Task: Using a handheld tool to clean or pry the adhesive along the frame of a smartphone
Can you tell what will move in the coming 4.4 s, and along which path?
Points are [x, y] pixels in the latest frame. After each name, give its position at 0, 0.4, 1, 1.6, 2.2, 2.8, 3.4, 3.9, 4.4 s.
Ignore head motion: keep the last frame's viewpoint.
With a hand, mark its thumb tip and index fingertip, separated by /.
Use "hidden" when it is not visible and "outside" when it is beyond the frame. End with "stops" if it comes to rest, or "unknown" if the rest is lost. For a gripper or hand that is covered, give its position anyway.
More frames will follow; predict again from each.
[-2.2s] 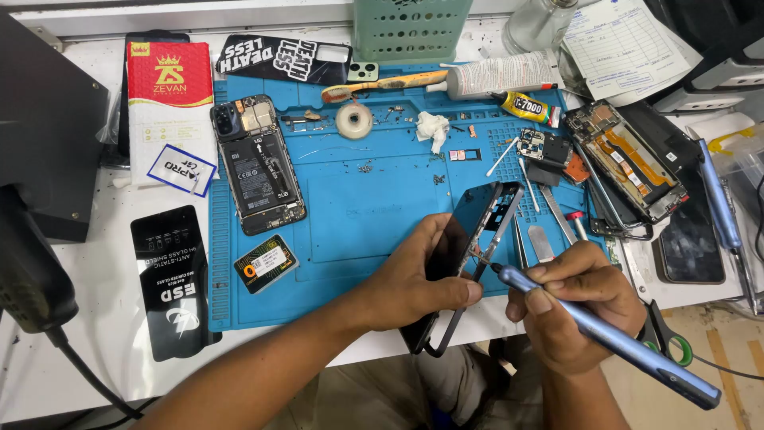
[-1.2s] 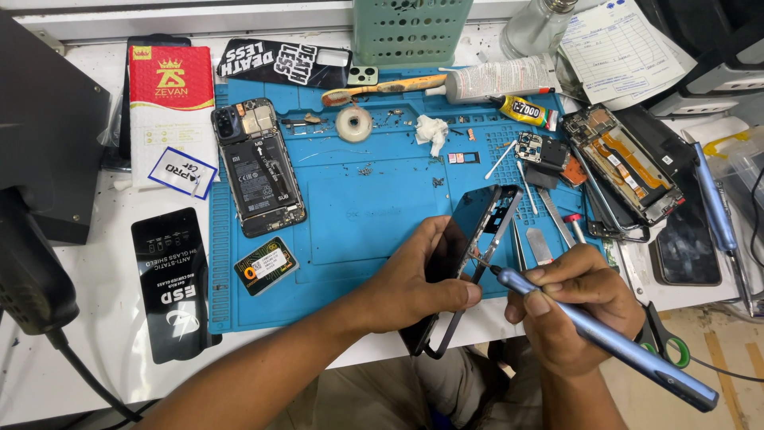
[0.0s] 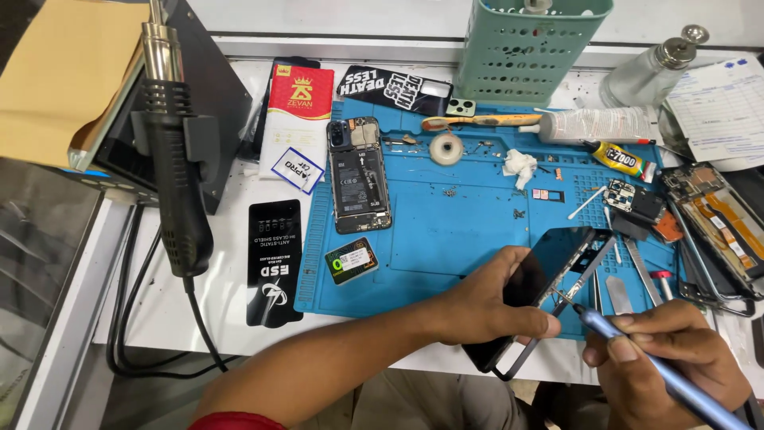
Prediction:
blue pen-shaped rotary tool: [664, 371] [673, 380] [677, 383] [679, 388] [688, 391] [701, 399] [702, 404] stops
left hand: [556, 327]/[548, 275] [554, 324]/[547, 271] [555, 323]/[547, 264] [554, 323]/[535, 253] [554, 321]/[529, 249] [555, 322]/[532, 251] [556, 324]/[531, 251] [557, 323]/[533, 251] [556, 324]/[540, 254]
right hand: [615, 326]/[634, 354] [616, 334]/[634, 347] [620, 337]/[636, 348] [622, 340]/[640, 350] [625, 339]/[638, 344] stops

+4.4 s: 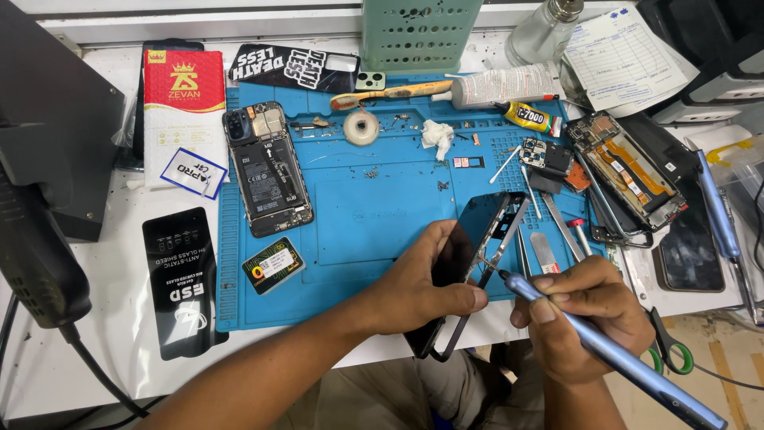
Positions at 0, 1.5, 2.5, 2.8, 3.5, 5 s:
black smartphone with loose frame: [472, 263] [473, 265] [477, 267] [478, 277] [477, 280] [476, 265]
blue pen-shaped rotary tool: [611, 348] [609, 340] [570, 363] [546, 390] [547, 390] [578, 358]
left hand: [480, 294]/[463, 224] [482, 299]/[479, 253] [480, 307]/[480, 242] [478, 318]/[483, 229] [485, 323]/[493, 236] [478, 304]/[476, 229]
right hand: [545, 301]/[559, 306] [545, 300]/[557, 302] [525, 323]/[548, 326] [510, 350]/[535, 361] [512, 357]/[534, 362] [535, 318]/[549, 323]

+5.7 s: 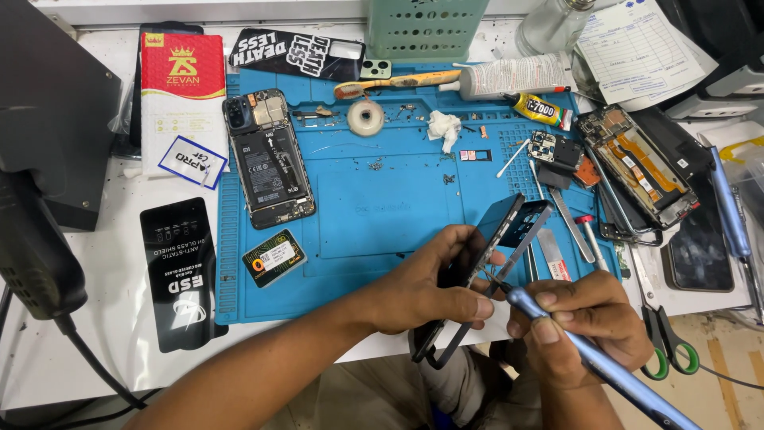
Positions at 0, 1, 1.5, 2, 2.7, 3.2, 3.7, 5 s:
blue pen-shaped rotary tool: [594, 360] [609, 362] [596, 362] [597, 361] [601, 360] [608, 360] [612, 362] [615, 361]

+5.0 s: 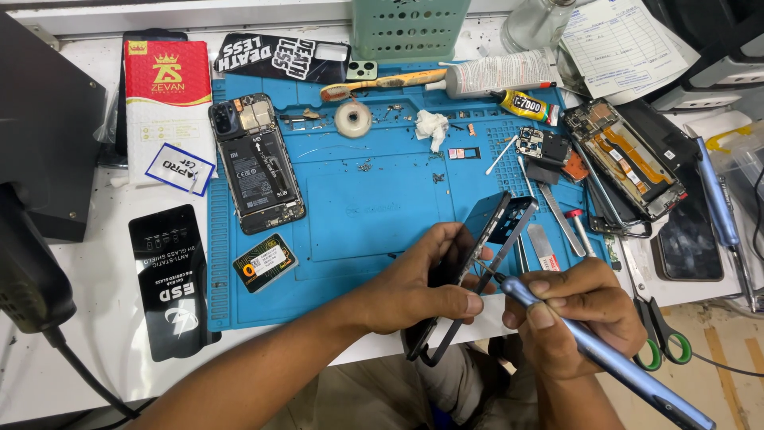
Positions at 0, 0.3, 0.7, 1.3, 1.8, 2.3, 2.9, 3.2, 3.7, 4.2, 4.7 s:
blue pen-shaped rotary tool: [603, 354] [602, 354] [599, 355] [602, 355] [604, 355] [594, 360] [583, 367] [588, 362] [588, 364] [590, 361] [602, 363]
right hand: [543, 303]/[556, 309] [540, 302]/[557, 309] [539, 308]/[558, 316] [542, 302]/[557, 309] [543, 303]/[558, 310] [540, 312]/[560, 322] [533, 321]/[551, 331] [538, 315]/[553, 322] [536, 320]/[555, 328] [536, 316]/[557, 324] [545, 316]/[566, 324]

